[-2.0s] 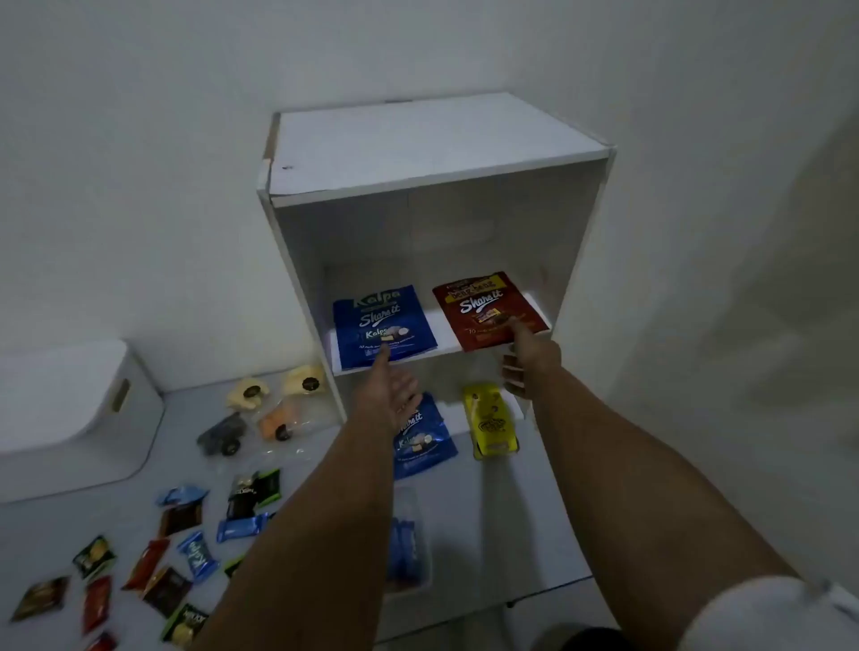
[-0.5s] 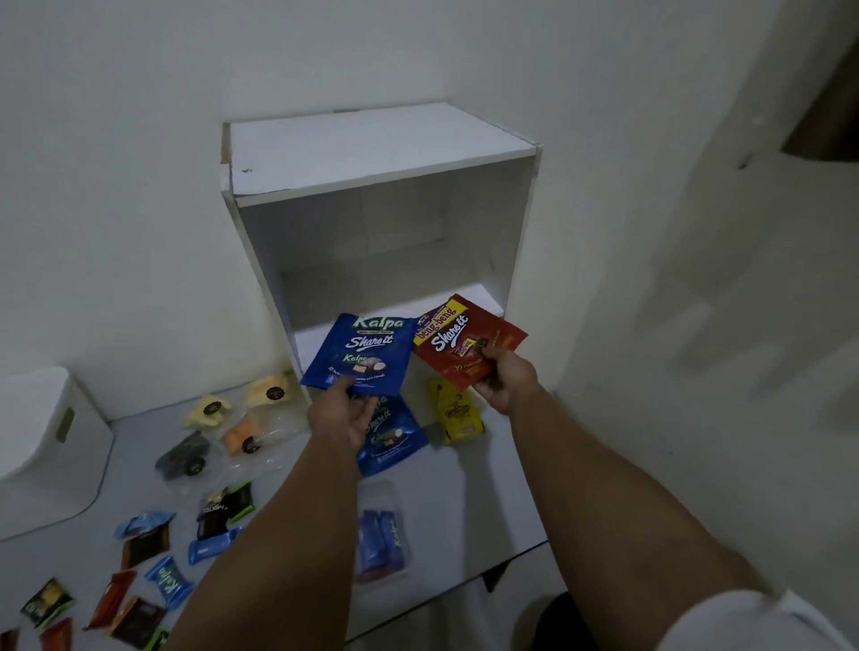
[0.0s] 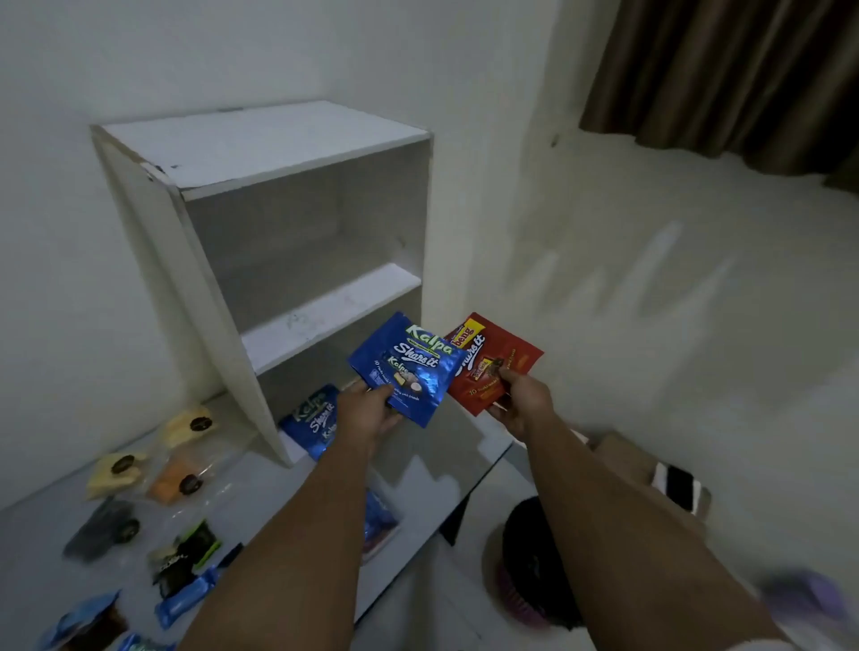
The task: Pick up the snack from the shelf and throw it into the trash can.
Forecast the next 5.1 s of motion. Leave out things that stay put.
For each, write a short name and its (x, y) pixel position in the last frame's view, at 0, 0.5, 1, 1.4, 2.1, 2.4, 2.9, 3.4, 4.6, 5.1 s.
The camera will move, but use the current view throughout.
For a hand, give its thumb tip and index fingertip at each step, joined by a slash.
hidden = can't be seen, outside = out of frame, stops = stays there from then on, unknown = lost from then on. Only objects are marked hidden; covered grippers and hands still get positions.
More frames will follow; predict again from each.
blue Kalpa snack pouch: (408, 366) (504, 467) (553, 510) (571, 527) hidden hidden hidden hidden hidden hidden
red Share It snack pouch: (486, 362) (602, 493) (607, 576) (592, 603) (537, 578) stops
blue Kalpa snack pouch: (314, 420) (314, 420) (314, 420) (314, 420) (314, 420) (314, 420) (314, 420) (314, 420) (354, 431) (498, 482)
yellow snack pack: (392, 381) (392, 381) (392, 381) (392, 381) (392, 381) (392, 381) (392, 381) (392, 381) (430, 402) (590, 514)
left hand: (394, 391)/(395, 379) (490, 475)/(495, 473) (548, 519)/(546, 521) (573, 534)/(568, 531) (566, 489)/(551, 488) (484, 431)/(474, 425) (361, 433)/(354, 444) (345, 435)/(333, 448) (356, 417)/(352, 415) (514, 485)/(514, 472)
right hand: (497, 375)/(495, 372) (630, 505)/(627, 501) (641, 539)/(634, 532) (619, 543)/(617, 544) (603, 492)/(602, 488) (546, 442)/(550, 440) (445, 408)/(451, 403) (408, 383)/(422, 382) (440, 393)/(446, 397) (614, 524)/(607, 522)

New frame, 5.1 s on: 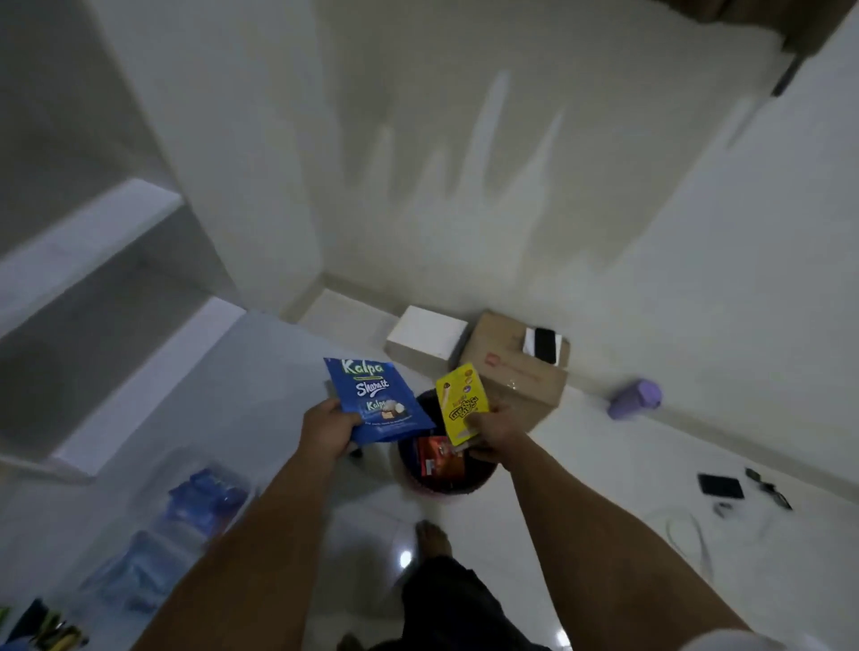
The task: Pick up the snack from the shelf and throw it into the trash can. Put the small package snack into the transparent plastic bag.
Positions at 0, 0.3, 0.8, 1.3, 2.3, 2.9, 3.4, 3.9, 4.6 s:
blue Kalpa snack pouch: (376, 399) (427, 427) (439, 445) (439, 445) hidden hidden hidden hidden hidden
yellow snack pack: (463, 404) (488, 433) (447, 453) (447, 453) hidden hidden hidden hidden hidden
left hand: (362, 423)/(361, 407) (431, 422)/(433, 412) (422, 399)/(415, 404) (221, 481)/(222, 493) outside outside outside outside outside
right hand: (469, 424)/(464, 423) (499, 425)/(506, 429) (472, 396)/(483, 390) (312, 402)/(321, 392) outside outside outside outside outside

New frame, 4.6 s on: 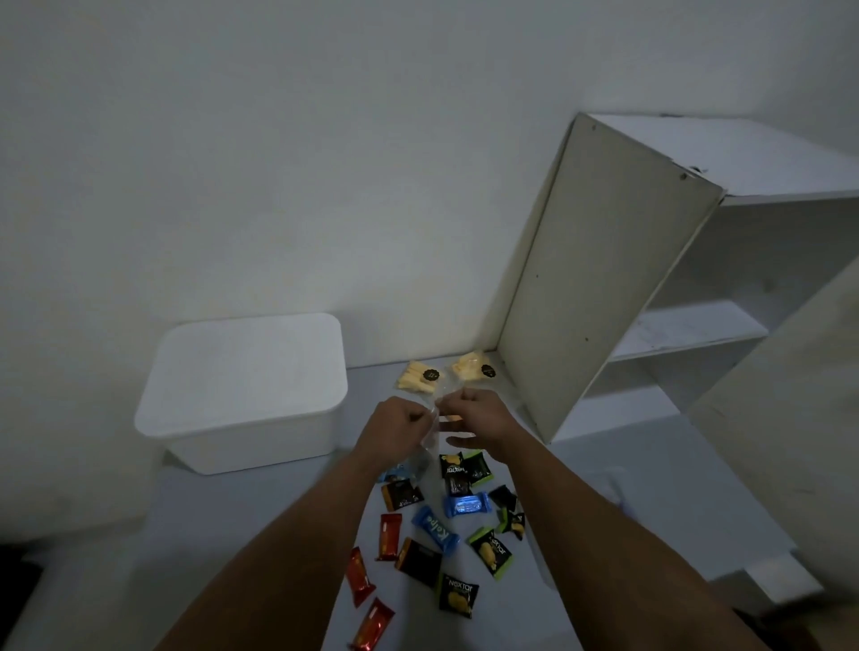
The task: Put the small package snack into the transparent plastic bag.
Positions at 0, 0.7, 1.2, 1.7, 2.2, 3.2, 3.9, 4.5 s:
clear zip bag of dark snacks: (429, 436) (467, 408) (482, 410) (477, 423) (461, 405) (410, 389) (404, 392) (401, 395)
left hand: (433, 411)/(423, 439) (461, 384)/(462, 374) (480, 389)/(474, 385) (470, 392)/(470, 385) (440, 387)/(441, 388) (410, 341)/(413, 340) (385, 326)/(388, 344) (388, 328)/(391, 346)
right hand: (437, 406)/(438, 411) (485, 382)/(476, 391) (505, 389)/(501, 398) (497, 381)/(494, 385) (482, 366)/(495, 367) (438, 352)/(423, 356) (415, 337)/(417, 341) (402, 333)/(407, 338)

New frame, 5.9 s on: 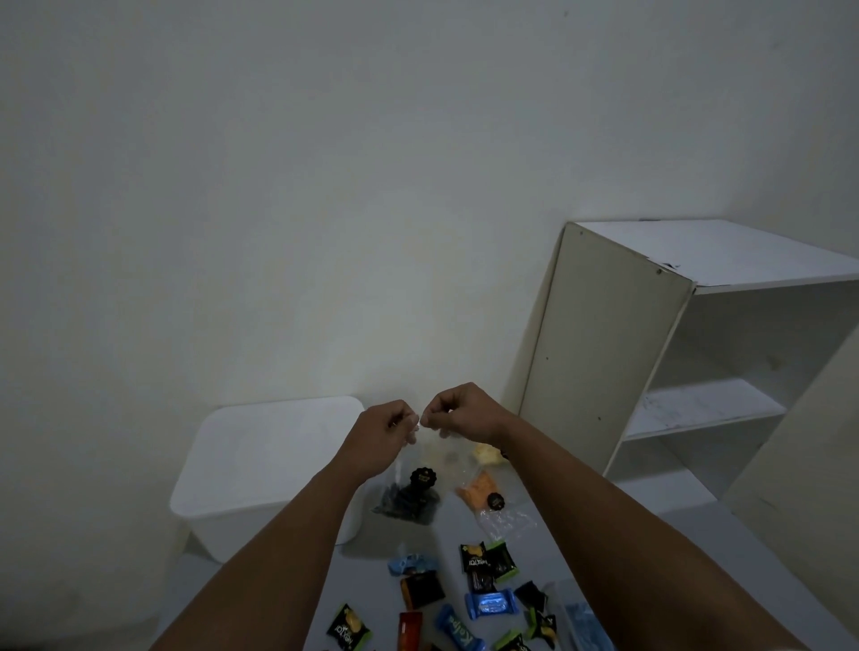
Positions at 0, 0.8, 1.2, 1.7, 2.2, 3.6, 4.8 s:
clear zip bag of dark snacks: (417, 479) (429, 454) (439, 459) (481, 444) (513, 430) (539, 424) (516, 446)
left hand: (412, 416)/(416, 433) (398, 401)/(404, 418) (422, 400)/(430, 415) (459, 393)/(465, 406) (487, 382)/(494, 392) (509, 375)/(518, 392) (489, 399)/(494, 410)
right hand: (426, 418)/(428, 423) (430, 403)/(433, 409) (447, 406)/(449, 410) (488, 397)/(495, 399) (517, 381)/(515, 383) (547, 377)/(538, 381) (513, 400)/(515, 406)

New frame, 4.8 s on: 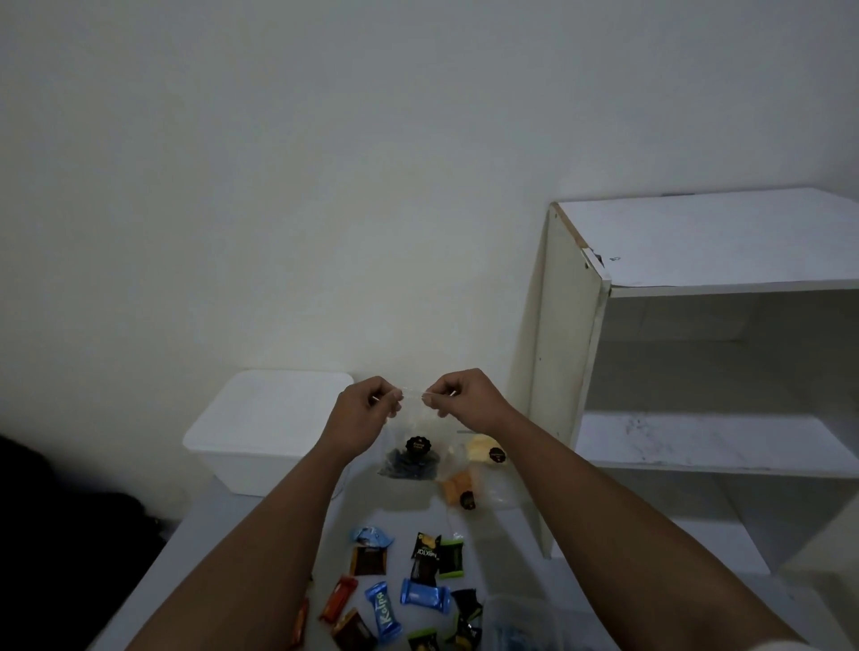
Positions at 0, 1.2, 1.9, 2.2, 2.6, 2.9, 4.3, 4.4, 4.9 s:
clear zip bag of dark snacks: (416, 444) (330, 456) (308, 487) (304, 491) (299, 500) (296, 507) (438, 487) (441, 488) (452, 477)
left hand: (396, 393)/(399, 405) (309, 401)/(315, 415) (301, 425)/(313, 447) (289, 447)/(308, 455) (285, 457)/(300, 465) (288, 467)/(301, 471) (445, 454)/(436, 449) (451, 458)/(440, 454) (448, 464)/(453, 472)
right hand: (424, 398)/(429, 404) (369, 409)/(373, 417) (310, 438)/(308, 444) (285, 444)/(294, 452) (285, 459)/(295, 462) (285, 470)/(298, 473) (450, 445)/(445, 449) (455, 446)/(451, 450) (460, 445)/(459, 445)

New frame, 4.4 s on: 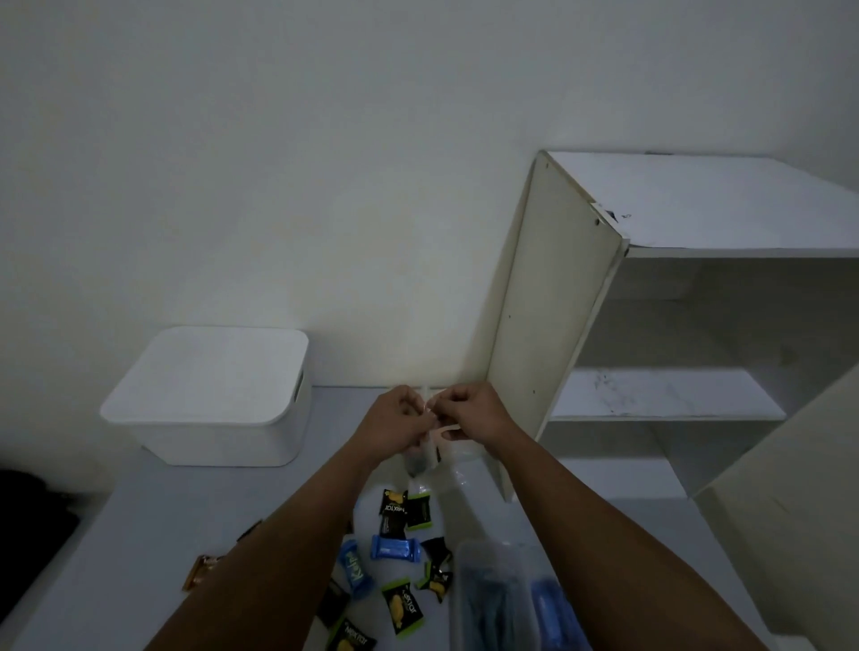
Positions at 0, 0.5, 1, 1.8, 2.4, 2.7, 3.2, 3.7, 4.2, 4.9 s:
clear zip bag of dark snacks: (423, 450) (431, 438) (423, 444) (390, 415) (360, 365) (350, 369) (343, 379) stops
clear zip bag of yellow sticks: (394, 408) (394, 408) (394, 408) (394, 408) (394, 408) (394, 408) (394, 408) (394, 408) (397, 410) (421, 416)
left hand: (435, 421)/(422, 416) (429, 425)/(434, 433) (419, 416)/(426, 427) (364, 380)/(362, 376) (334, 330)/(338, 337) (331, 360)/(335, 361) (329, 377)/(324, 369) (366, 406)/(368, 405) (392, 417)/(383, 409) (414, 424)/(402, 419)
right hand: (436, 407)/(431, 412) (439, 405)/(438, 405) (433, 421)/(438, 424) (412, 384)/(411, 390) (380, 334)/(380, 339) (366, 334)/(365, 337) (362, 357)/(359, 355) (406, 384)/(408, 375) (419, 408)/(423, 398) (423, 398)/(426, 400)

